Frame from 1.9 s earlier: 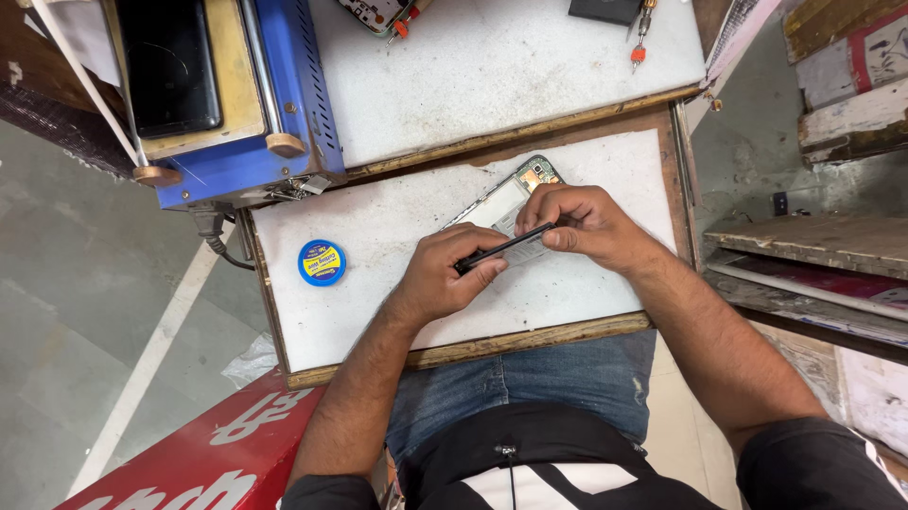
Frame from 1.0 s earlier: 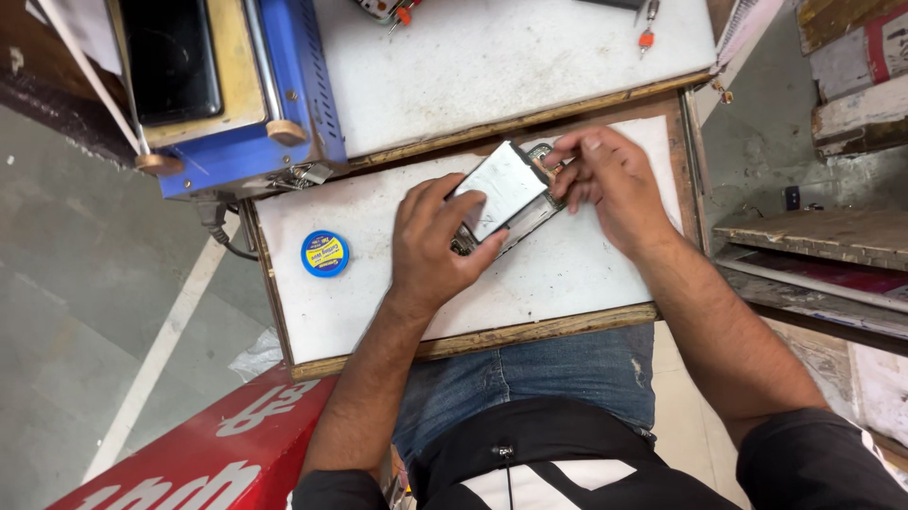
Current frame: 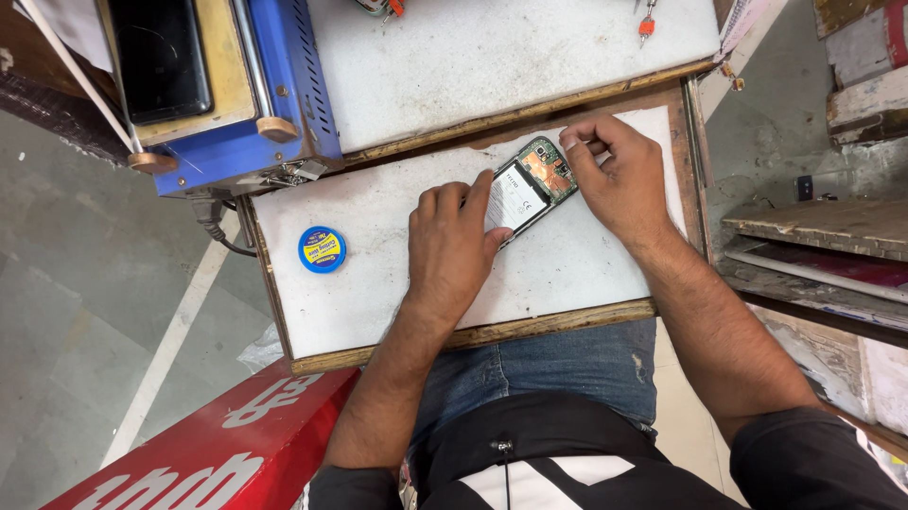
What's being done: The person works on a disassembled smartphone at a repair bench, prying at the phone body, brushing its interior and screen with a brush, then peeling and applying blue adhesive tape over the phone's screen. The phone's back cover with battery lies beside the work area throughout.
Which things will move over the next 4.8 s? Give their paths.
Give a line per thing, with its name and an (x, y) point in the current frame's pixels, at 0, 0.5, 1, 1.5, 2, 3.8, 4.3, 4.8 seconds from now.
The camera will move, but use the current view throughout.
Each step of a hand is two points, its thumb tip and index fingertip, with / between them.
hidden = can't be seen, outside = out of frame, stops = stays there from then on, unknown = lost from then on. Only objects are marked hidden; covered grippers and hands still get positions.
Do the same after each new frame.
opened smartphone with exposed circuit board: (515, 197) (516, 200) (511, 177) (526, 170) (534, 167) (533, 173) stops
flat phone battery with gray label: (509, 204) (512, 204) (508, 186) (523, 185) (528, 184) (529, 189) stops
left hand: (508, 238)/(482, 175) (525, 246)/(483, 169) (504, 181)/(493, 162) (520, 190)/(498, 144) (523, 209)/(503, 138) outside unknown
right hand: (569, 140)/(567, 140) (572, 134)/(566, 131) (589, 121)/(587, 78) (551, 162)/(548, 121) (571, 149)/(557, 127) stops

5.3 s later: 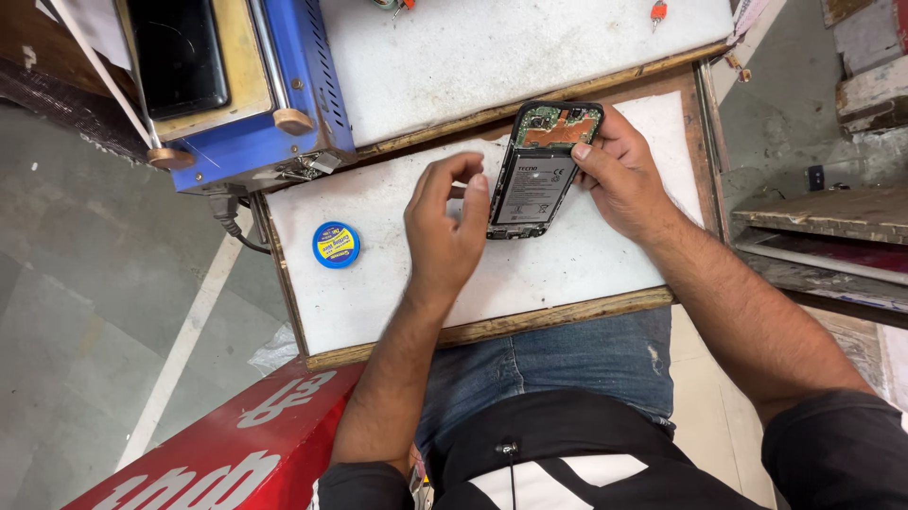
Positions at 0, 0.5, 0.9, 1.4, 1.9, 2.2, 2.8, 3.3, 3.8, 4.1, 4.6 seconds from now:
opened smartphone with exposed circuit board: (542, 171) (544, 174) (542, 178) (543, 180) (545, 182) stops
flat phone battery with gray label: (535, 190) (538, 193) (538, 196) (539, 197) (540, 199) (541, 201) stops
left hand: (486, 178)/(488, 157) (517, 195)/(510, 167) (516, 200)/(510, 171) (519, 204)/(512, 174) (520, 206)/(513, 179) (520, 207)/(514, 178) (522, 209)/(518, 183) stops
right hand: (576, 146)/(564, 125) (578, 150)/(561, 126) (578, 153)/(558, 131) (575, 154)/(557, 133) (579, 156)/(561, 139) (578, 164)/(560, 137) (578, 161)/(562, 138) (580, 171)/(561, 143) stops

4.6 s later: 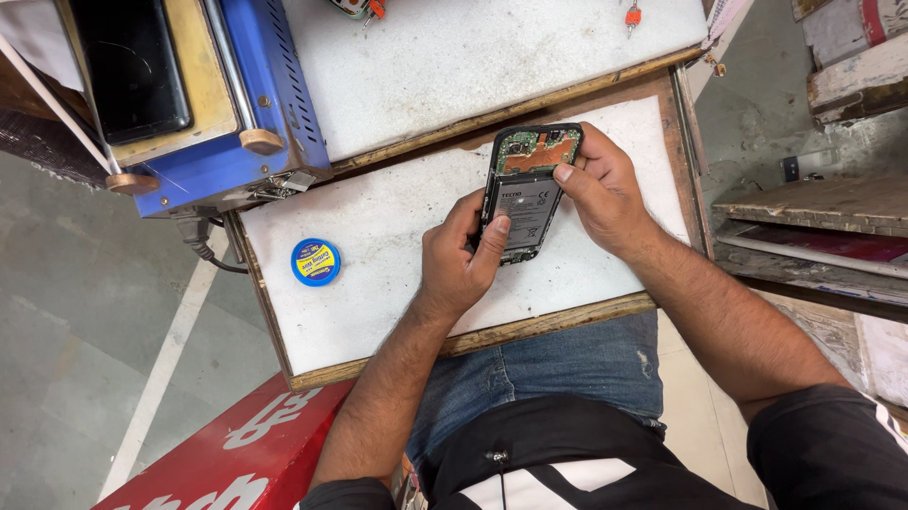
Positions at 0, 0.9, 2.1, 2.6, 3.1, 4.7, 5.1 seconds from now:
opened smartphone with exposed circuit board: (529, 193) (488, 222) stops
flat phone battery with gray label: (525, 213) (484, 224) (490, 230) stops
white toothbrush: hidden hidden hidden hidden outside (422, 163) (434, 128)
left hand: (502, 218)/(498, 192) (484, 207)/(481, 185) (476, 180)/(477, 173) (475, 174)/(477, 166) (485, 178)/(487, 166) (428, 163)/(436, 148) (442, 144)/(434, 105)
right hand: (560, 168)/(546, 151) (572, 123)/(562, 120) unknown

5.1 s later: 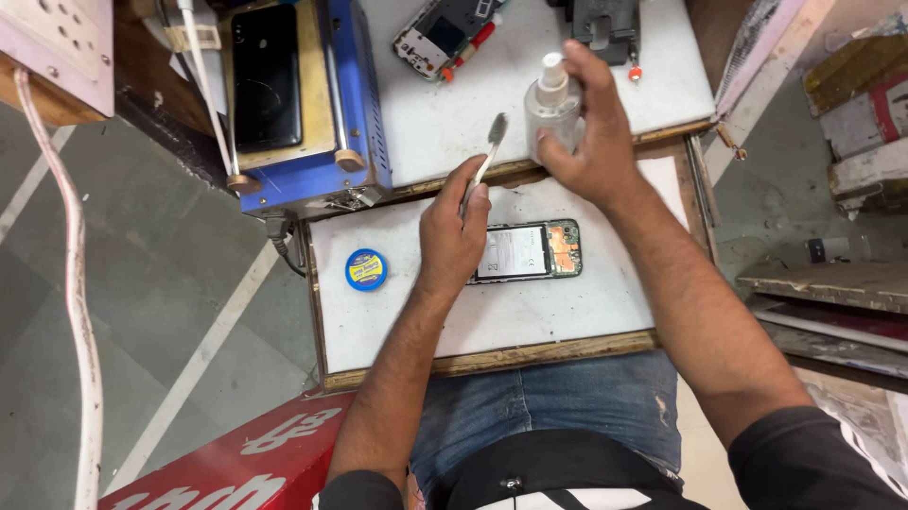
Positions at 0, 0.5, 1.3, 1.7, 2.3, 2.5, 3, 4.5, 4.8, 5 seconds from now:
white toothbrush: (478, 173) (506, 145) (543, 167) (540, 166) (533, 163) (533, 162) (532, 161) (480, 193) (452, 220) (485, 243)
clear spray bottle: (552, 111) (565, 131) (561, 126) (558, 123) (556, 128) (556, 127) (556, 124) (561, 94) (536, 54) (543, 64)
left hand: (483, 187)/(480, 154) (508, 171)/(500, 132) (543, 193)/(540, 145) (539, 193)/(538, 144) (530, 185)/(534, 142) (531, 186)/(535, 142) (529, 185)/(535, 142) (502, 216)/(502, 208) (474, 243)/(462, 218) (494, 291)/(480, 235)
right hand: (551, 131)/(574, 51) (540, 141)/(581, 86) (527, 136)/(565, 89) (526, 137)/(557, 90) (520, 143)/(549, 95) (521, 140)/(552, 91) (518, 143)/(552, 90) (511, 123)/(573, 46) (499, 69)/outside (524, 84)/(561, 22)

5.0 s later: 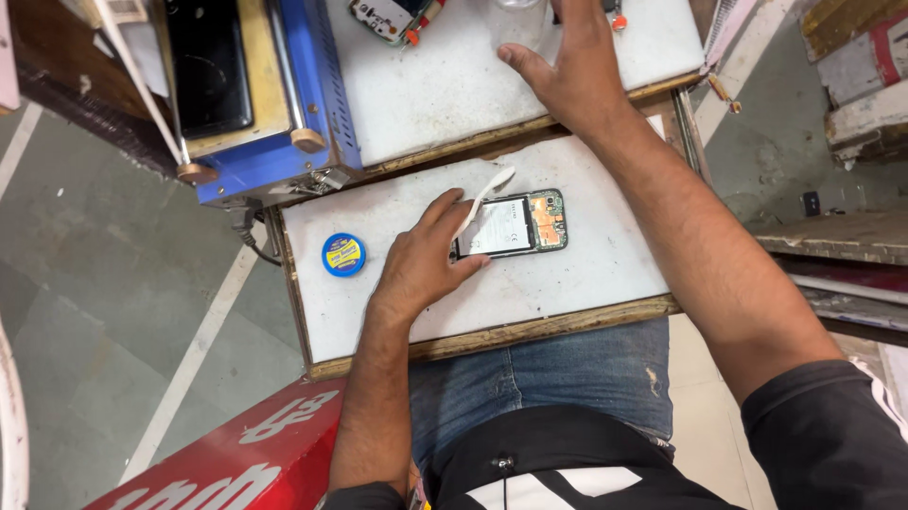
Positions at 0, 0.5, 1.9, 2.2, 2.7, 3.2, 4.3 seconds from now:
opened smartphone with exposed circuit board: (504, 225) (532, 210) (537, 229) stops
flat phone battery with gray label: (497, 228) (524, 211) (546, 234) stops
white toothbrush: (470, 217) (484, 218) (485, 245) (487, 243) (486, 263) (494, 238) (500, 242)
left hand: (482, 266)/(464, 209) (526, 261)/(476, 210) (481, 282)/(495, 238) (483, 281)/(498, 240) (484, 292)/(494, 250) (489, 274)/(500, 233) (499, 275)/(495, 225)
right hand: (500, 43)/outside (574, 215)/(598, 154) (515, 189)/(500, 177) (521, 183)/(501, 167) (540, 178)/(505, 163) (544, 174)/(507, 161) (544, 174)/(510, 138)

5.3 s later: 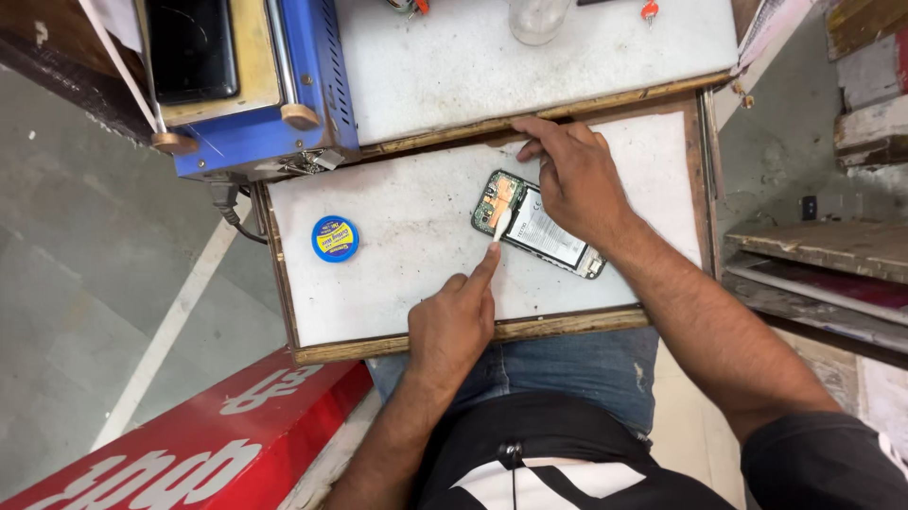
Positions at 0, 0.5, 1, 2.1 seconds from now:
white toothbrush: (488, 259) (487, 243) (491, 246) (491, 236)
left hand: (489, 284)/(497, 238) (487, 273)/(493, 227) (492, 278)/(497, 234) (488, 262)/(501, 227)

